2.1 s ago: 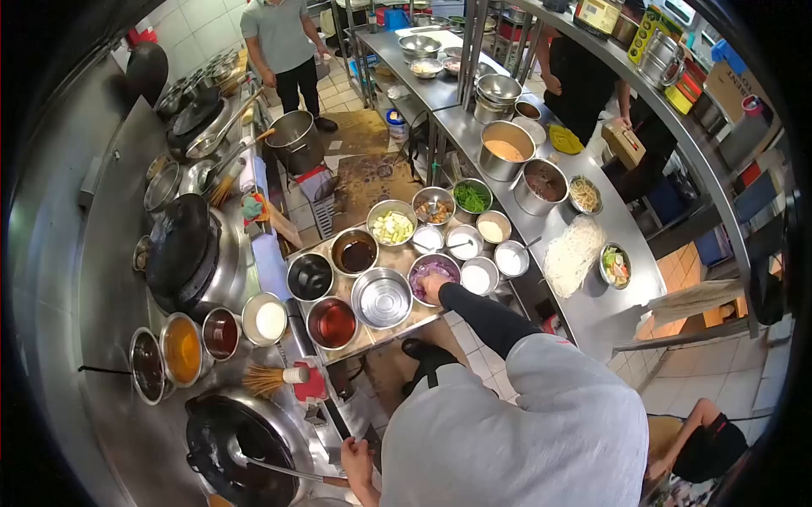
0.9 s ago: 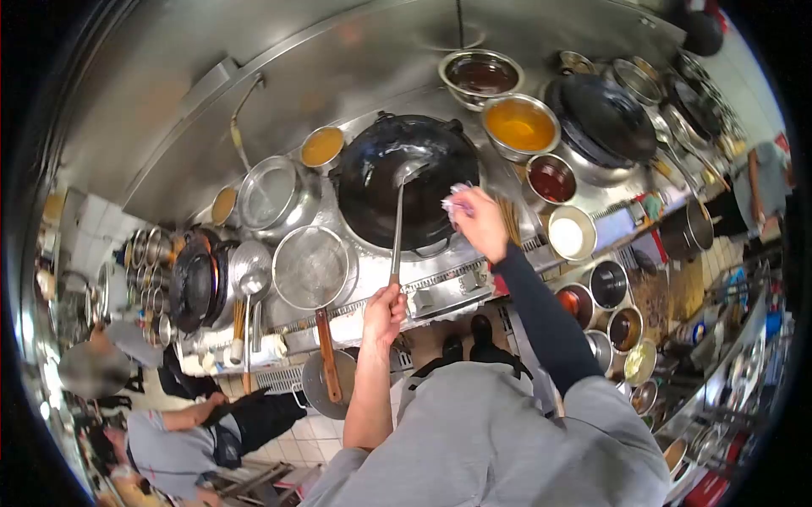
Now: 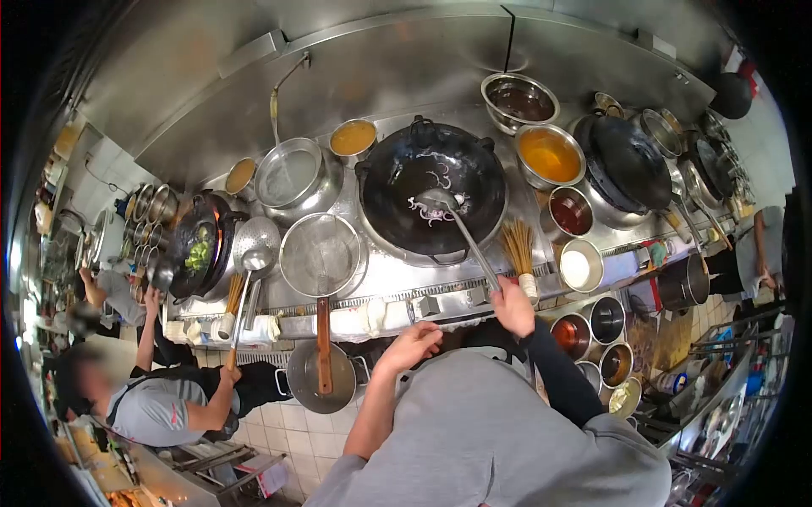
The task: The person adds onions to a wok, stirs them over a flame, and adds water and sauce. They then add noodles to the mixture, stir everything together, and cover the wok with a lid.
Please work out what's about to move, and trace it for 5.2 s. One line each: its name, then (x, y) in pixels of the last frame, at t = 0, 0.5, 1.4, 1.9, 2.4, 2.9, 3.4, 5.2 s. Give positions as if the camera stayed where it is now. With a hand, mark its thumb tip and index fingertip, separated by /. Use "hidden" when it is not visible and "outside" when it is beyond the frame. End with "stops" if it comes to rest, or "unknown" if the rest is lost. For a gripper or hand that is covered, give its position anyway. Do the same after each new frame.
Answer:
long-handled steel ladle: (462, 231) (424, 223) (477, 198) (455, 225) (475, 238) (475, 238) (475, 238) (475, 223)
left hand: (439, 333)/(439, 330) (415, 344)/(417, 341) (401, 352)/(401, 350) (447, 370)/(447, 367) (482, 391)/(481, 388) (483, 430)/(482, 427) (384, 401)/(382, 398) (361, 424)/(364, 427)
right hand: (494, 292)/(496, 281) (464, 286)/(464, 273) (474, 259)/(484, 252) (483, 295)/(488, 285) (497, 428)/(499, 426) (491, 460)/(497, 455) (493, 394)/(495, 398) (483, 289)/(490, 277)

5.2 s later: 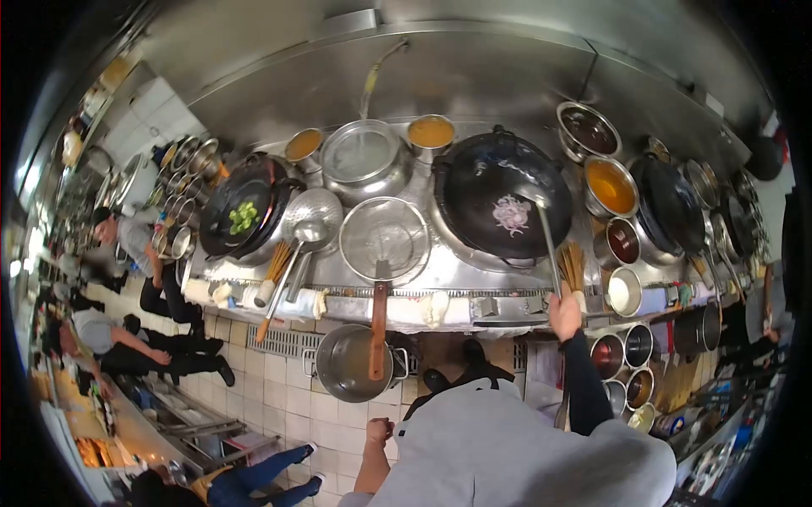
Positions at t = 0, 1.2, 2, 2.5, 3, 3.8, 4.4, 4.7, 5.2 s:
long-handled steel ladle: (547, 234) (381, 170) (372, 164) (374, 163) (375, 160) (398, 146) (529, 220) (491, 171) (374, 160)
left hand: (389, 418)/(391, 421) (405, 450)/(402, 455) (414, 445)/(417, 446) (401, 447)/(403, 448) (394, 444)/(395, 444) (387, 445)/(388, 442) (377, 435)/(379, 434) (372, 427)/(378, 428) (398, 447)/(393, 446)
right hand: (554, 295)/(560, 285) (389, 170)/(384, 178) (383, 163)/(378, 170) (378, 162)/(387, 166) (377, 157)/(385, 163) (422, 157)/(410, 164) (542, 247)/(546, 253) (499, 236)/(511, 229) (382, 166)/(385, 172)

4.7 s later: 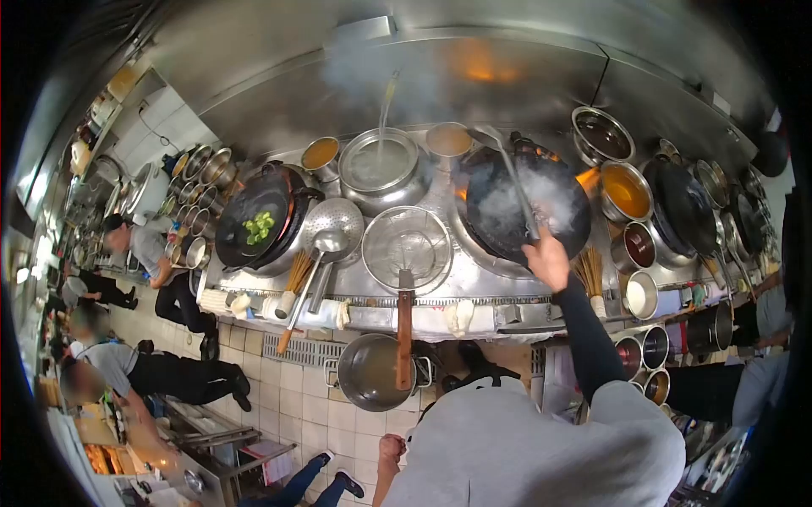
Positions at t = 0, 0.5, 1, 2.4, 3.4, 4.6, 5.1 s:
long-handled steel ladle: (514, 180) (396, 171) (387, 167) (415, 142) (493, 184) (562, 216) (471, 217)
left hand: (395, 436)/(401, 437) (420, 455)/(415, 454) (421, 467)/(416, 468) (444, 442)/(445, 448) (436, 409)/(439, 413) (437, 419)/(439, 425) (377, 362)/(401, 364)
right hand: (526, 246)/(537, 238) (409, 176)/(411, 182) (399, 164)/(393, 174) (429, 142)/(428, 151) (542, 213)/(526, 218) (593, 274)/(585, 271) (513, 296)/(510, 278)

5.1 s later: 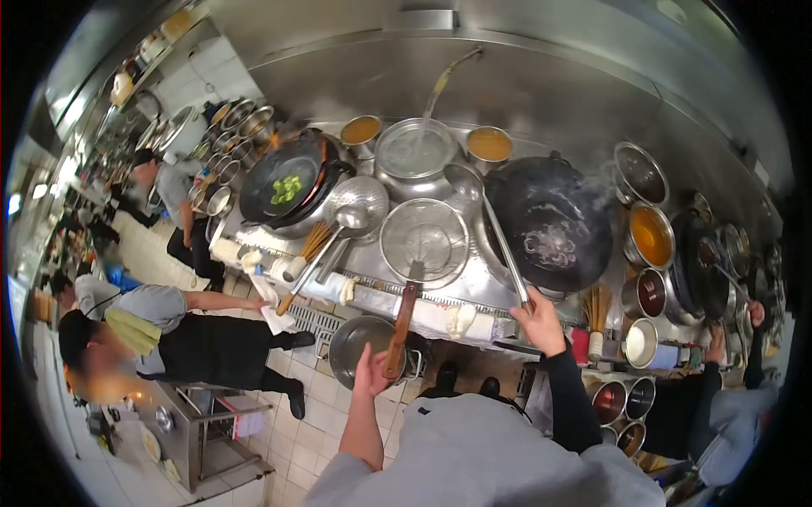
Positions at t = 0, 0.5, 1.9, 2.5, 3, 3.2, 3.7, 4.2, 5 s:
long-handled steel ladle: (492, 226) (543, 252) (616, 361) (634, 436) (645, 444) (647, 446) (645, 442) (629, 343) (640, 439)
mesh strainer with wooden handle: (424, 242) (426, 197) (428, 238) stops
left hand: (370, 345)/(393, 352) (382, 320)/(380, 306) (399, 316)/(397, 313) (455, 390)/(456, 389) (427, 418)/(424, 419) (445, 404)/(445, 409) (433, 390)/(432, 391) (475, 384)/(473, 378) (544, 326)/(555, 309)
right hand: (515, 312)/(516, 294) (539, 348)/(547, 328) (561, 438)/(563, 435) (592, 469)/(587, 472) (601, 482)/(598, 483) (602, 485)/(600, 485) (597, 480)/(595, 477) (592, 416)/(590, 407) (577, 482)/(579, 477)

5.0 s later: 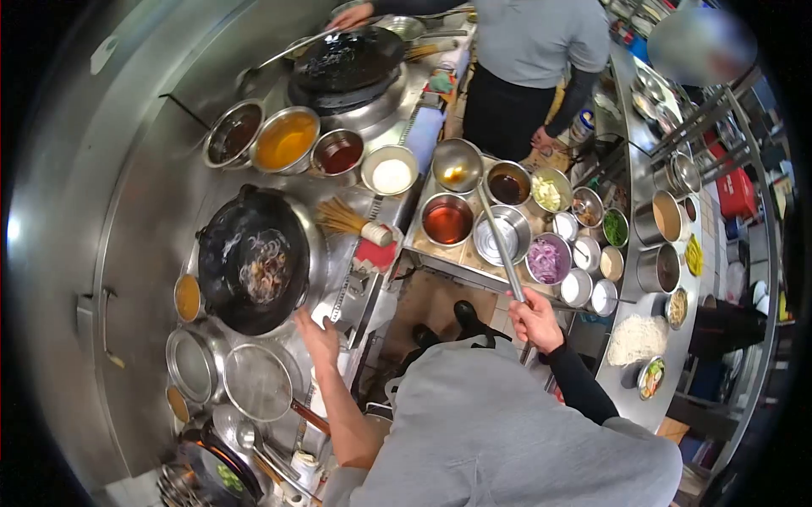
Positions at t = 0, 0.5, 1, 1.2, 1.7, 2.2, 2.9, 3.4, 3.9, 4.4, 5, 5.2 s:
long-handled steel ladle: (485, 207) (535, 214) (542, 210) (542, 210) (501, 204) (286, 255) (275, 281) (463, 321) (557, 336) (570, 336) (581, 330) (579, 331)
small metal seasoning spoon: hidden (629, 292) (629, 292) hidden hidden hidden hidden (621, 300) (643, 294) (620, 270) (630, 277) (609, 267)
left hand: (323, 319)/(307, 306) (331, 306)/(312, 294) (337, 308)/(326, 298) (337, 311)/(326, 302) (332, 317)/(323, 311) (331, 321)/(319, 310) (307, 305)/(309, 291) (443, 375)/(448, 366) (540, 381)/(538, 376) (560, 383)/(557, 377) (573, 371)/(566, 367) (571, 371)/(563, 367)
right hand: (513, 304)/(510, 298) (546, 289)/(546, 287) (563, 281)/(559, 277) (555, 290)/(552, 284) (528, 312)/(521, 300) (340, 298)/(340, 287) (347, 337)/(348, 331) (629, 300)/(630, 299) (652, 298)/(648, 294) (628, 279)/(622, 274) (648, 290)/(640, 286) (618, 278)/(612, 273)

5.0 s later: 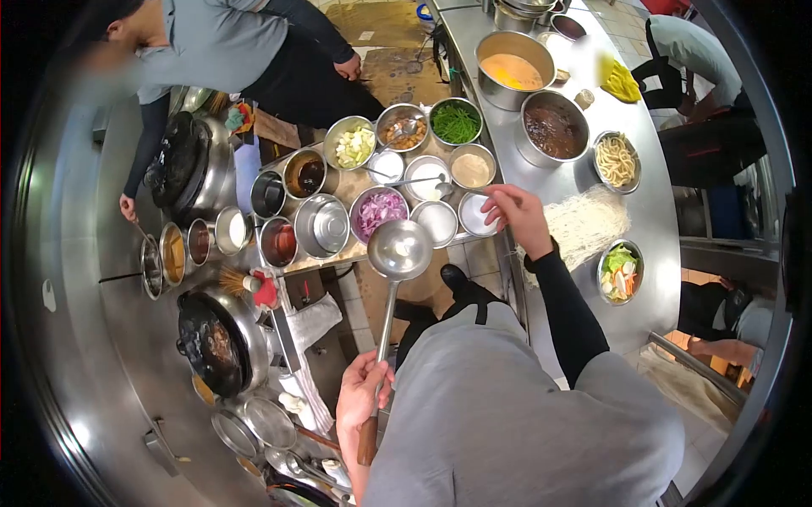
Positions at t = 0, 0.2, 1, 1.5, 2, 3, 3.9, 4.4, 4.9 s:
long-handled steel ladle: (390, 307) (393, 306) (378, 318) (372, 324) (363, 320) (375, 300) (379, 321) (381, 315) (393, 310)
small metal seasoning spoon: (462, 189) (438, 188) (425, 204) (431, 234) (438, 236) (488, 233) (488, 233) (488, 233) hidden
left hand: (383, 363)/(386, 355) (387, 362)/(389, 354) (376, 373)/(378, 365) (372, 379)/(374, 371) (359, 373)/(359, 366) (330, 342)/(338, 331) (331, 347)/(339, 336) (335, 343)/(342, 334) (343, 339)/(350, 325)
right hand: (499, 191)/(487, 190) (454, 195)/(449, 191) (464, 200)/(453, 199) (444, 238)/(440, 239) (455, 234)/(449, 237) (537, 247)/(568, 231) unknown

